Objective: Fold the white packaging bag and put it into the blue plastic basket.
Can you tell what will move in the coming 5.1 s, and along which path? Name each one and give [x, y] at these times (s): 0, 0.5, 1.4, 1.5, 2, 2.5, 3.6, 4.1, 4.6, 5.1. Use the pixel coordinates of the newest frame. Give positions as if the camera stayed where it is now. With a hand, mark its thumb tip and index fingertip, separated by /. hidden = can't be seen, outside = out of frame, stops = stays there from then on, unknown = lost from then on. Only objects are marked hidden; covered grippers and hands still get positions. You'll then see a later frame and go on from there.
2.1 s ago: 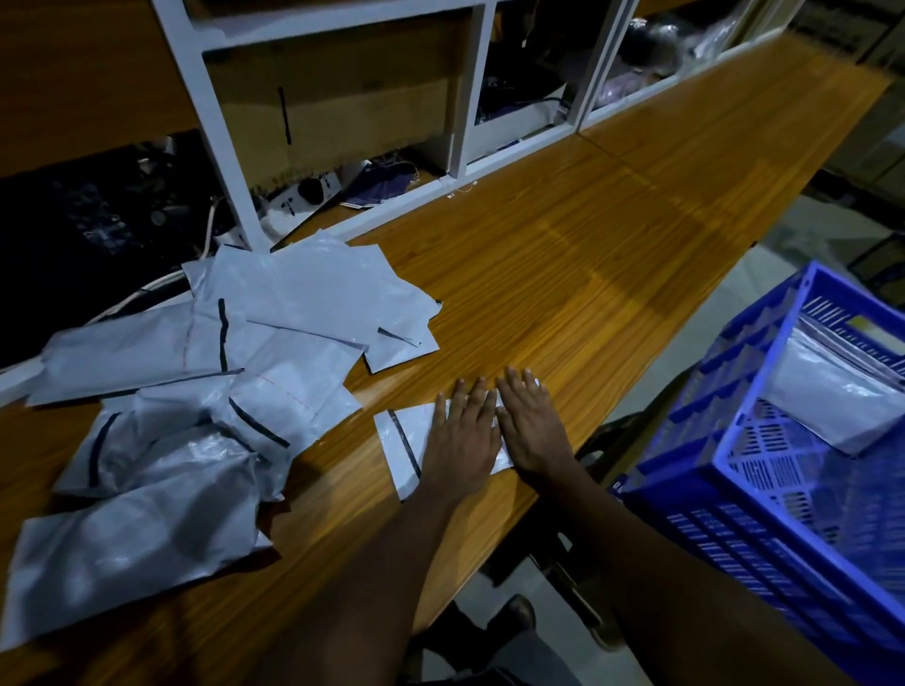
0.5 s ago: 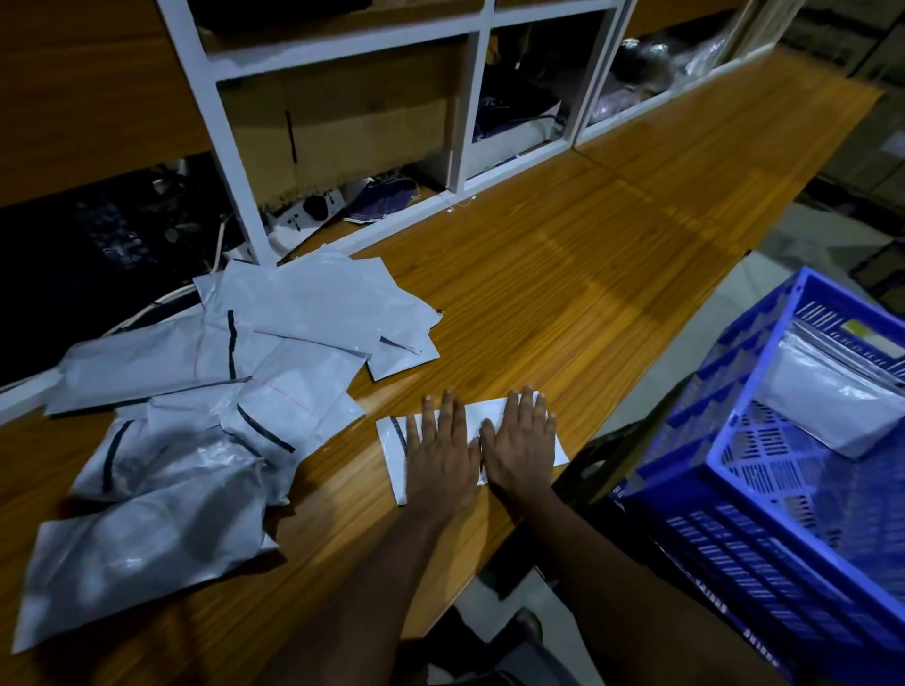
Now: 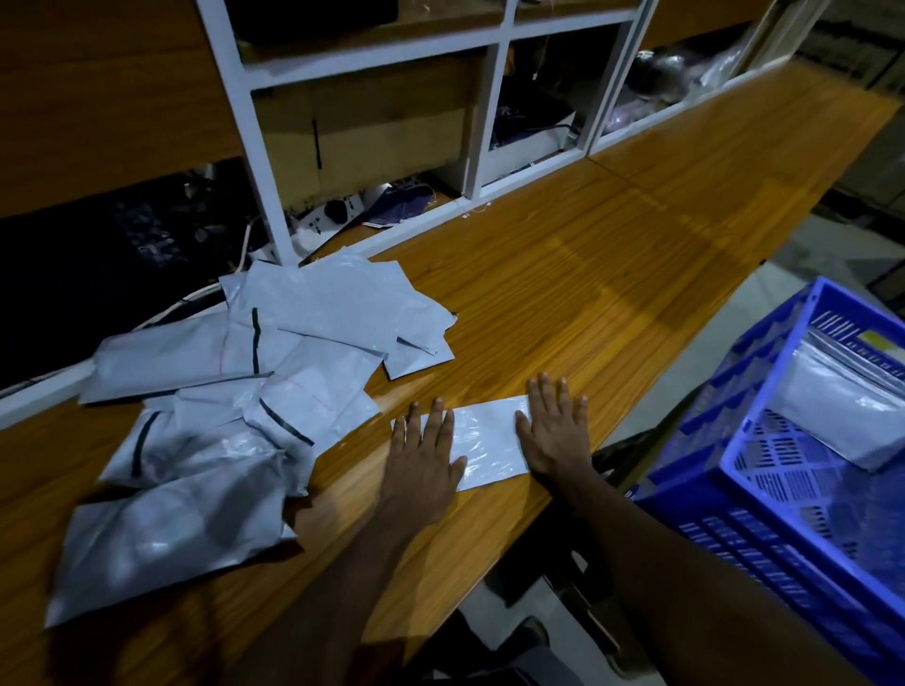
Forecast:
white packaging bag with black strip: [484, 443] [484, 438] [483, 440] [484, 441] [482, 446] [480, 446] [709, 329] [886, 383] [831, 404] [811, 412]
left hand: [463, 456]/[445, 416] [474, 453]/[469, 431] [480, 461]/[443, 415] [478, 452]/[449, 406] [455, 403]/[451, 391] [457, 407]/[454, 398] [720, 275]/[720, 266] outside [832, 378]/[835, 379] [805, 411]/[849, 366]
right hand: [520, 410]/[535, 378] [481, 443]/[476, 417] [516, 409]/[534, 373] [518, 400]/[534, 364] [509, 419]/[508, 407] [512, 426]/[509, 398] [792, 296]/[778, 302] outside [889, 403]/[903, 403] [847, 433]/[882, 405]

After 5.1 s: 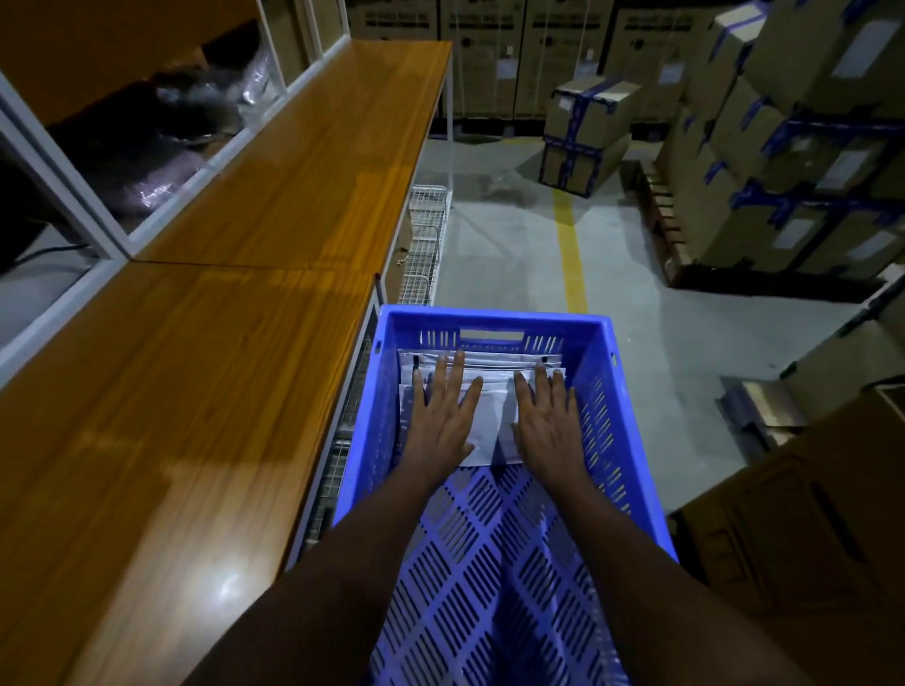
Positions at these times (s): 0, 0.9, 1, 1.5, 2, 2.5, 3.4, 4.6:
left hand: [472, 442]/[473, 373] [456, 410]/[457, 364] [460, 416]/[456, 366] [135, 626]/[135, 538] outside outside outside outside
right hand: [521, 431]/[527, 383] [504, 443]/[522, 384] [493, 437]/[518, 385] [190, 600]/[257, 497] outside outside outside outside

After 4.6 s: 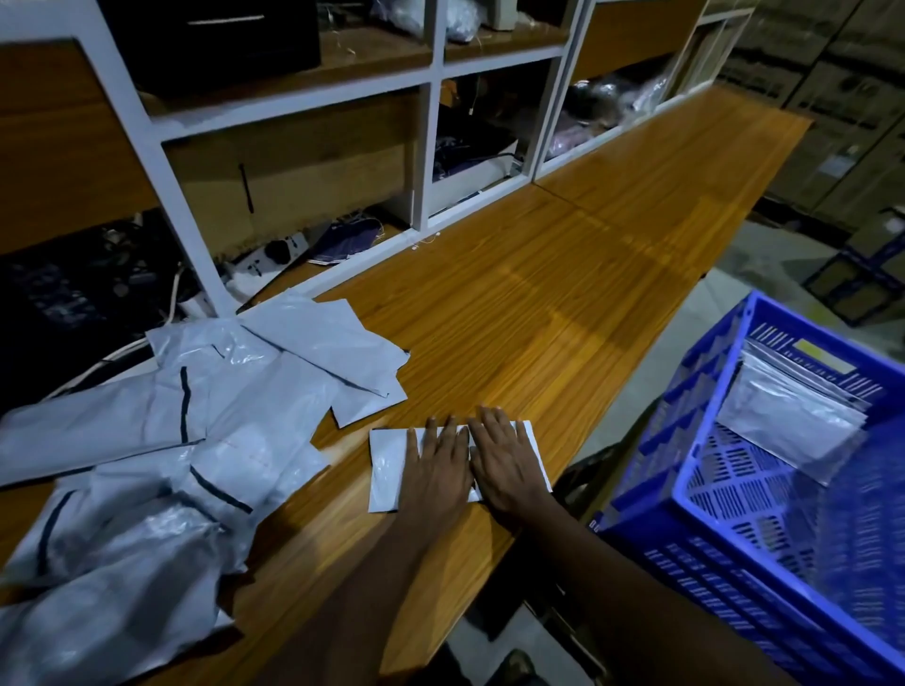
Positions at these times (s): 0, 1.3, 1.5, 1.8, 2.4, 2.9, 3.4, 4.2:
left hand: [466, 472]/[457, 451] [473, 490]/[463, 438] [473, 490]/[467, 440] [468, 460]/[450, 431] [416, 484]/[397, 451] [405, 495]/[391, 466] stops
right hand: [475, 450]/[476, 428] [479, 440]/[486, 417] [479, 439]/[483, 420] [478, 440]/[484, 405] [474, 439]/[482, 404] [413, 478]/[408, 454] [432, 470]/[433, 422] [470, 438]/[478, 397]

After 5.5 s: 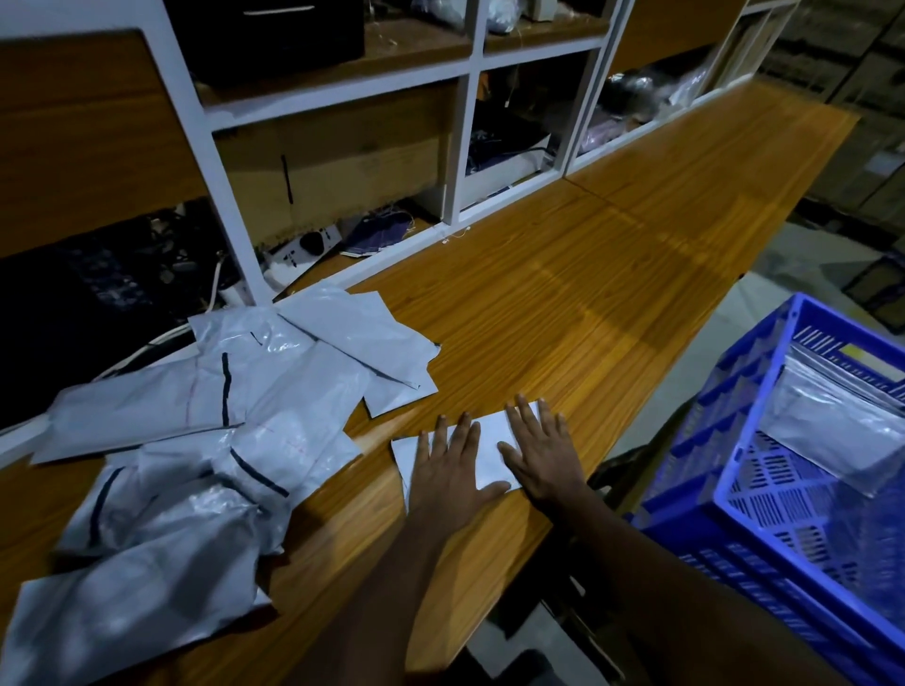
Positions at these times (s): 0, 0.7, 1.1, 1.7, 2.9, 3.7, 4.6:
left hand: [507, 470]/[469, 440] [447, 492]/[424, 453] [464, 497]/[452, 448] [466, 466]/[449, 439] [469, 478]/[457, 450] [463, 494]/[454, 454] [447, 495]/[424, 460]
right hand: [503, 439]/[512, 406] [501, 443]/[513, 415] [456, 453]/[475, 434] [481, 434]/[494, 402] [480, 459]/[477, 421] [479, 441]/[476, 428] [510, 424]/[525, 392]

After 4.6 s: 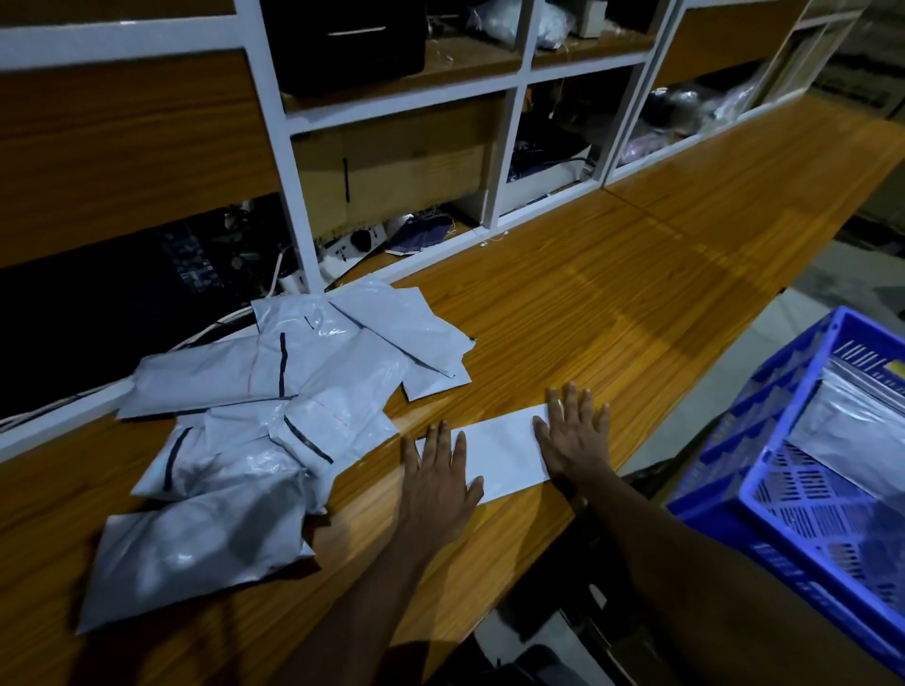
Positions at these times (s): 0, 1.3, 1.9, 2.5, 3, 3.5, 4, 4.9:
white packaging bag: [503, 453] [578, 379] [853, 368] [881, 440] [842, 441] [851, 436] [859, 433] [870, 448]
left hand: [477, 477]/[455, 445] [560, 341]/[550, 337] [853, 328]/[845, 323] [900, 395]/[878, 393] [850, 407]/[844, 408] [826, 442]/[872, 379] [827, 420]/[869, 373] [605, 380]/[587, 351]
right hand: [539, 417]/[556, 388] [617, 340]/[615, 357] outside outside [841, 470]/[888, 443] [844, 472]/outside [881, 463]/outside [636, 384]/[642, 358]

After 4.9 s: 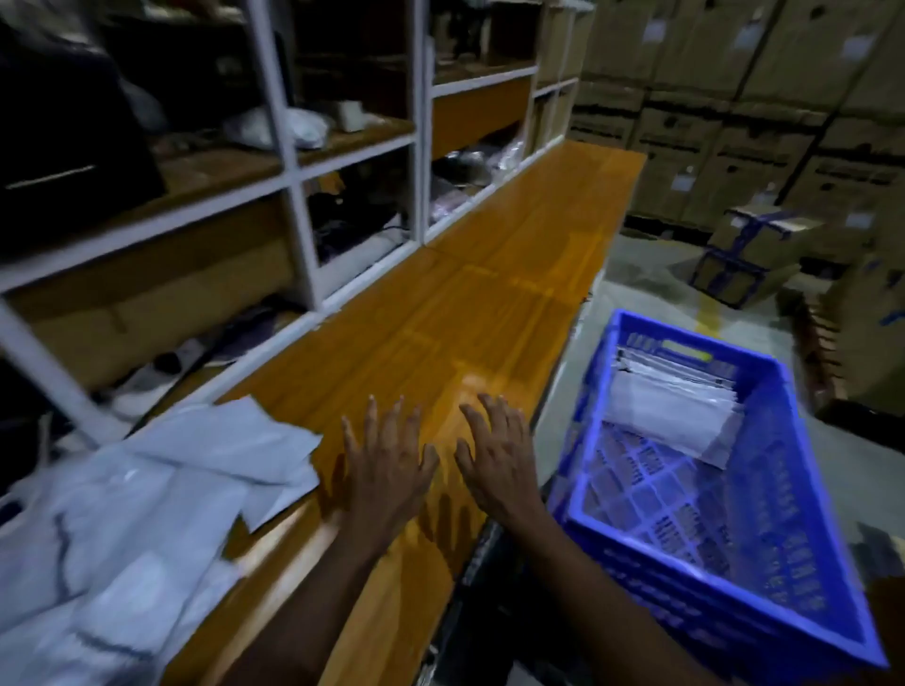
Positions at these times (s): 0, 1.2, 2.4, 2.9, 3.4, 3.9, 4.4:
white packaging bag: [226, 441] [255, 441] [395, 538] [390, 543] [395, 547] [393, 544] [390, 541]
left hand: [430, 447]/[413, 421] [229, 523]/[191, 459] [362, 590]/[348, 547] [352, 571]/[334, 539] [368, 560]/[350, 523] [349, 575]/[328, 539] [334, 589]/[318, 553]
right hand: [460, 440]/[463, 411] [287, 460]/[290, 449] [384, 548]/[387, 526] [377, 522]/[382, 495] [361, 540]/[361, 504] [352, 547]/[350, 513] [331, 565]/[323, 530]

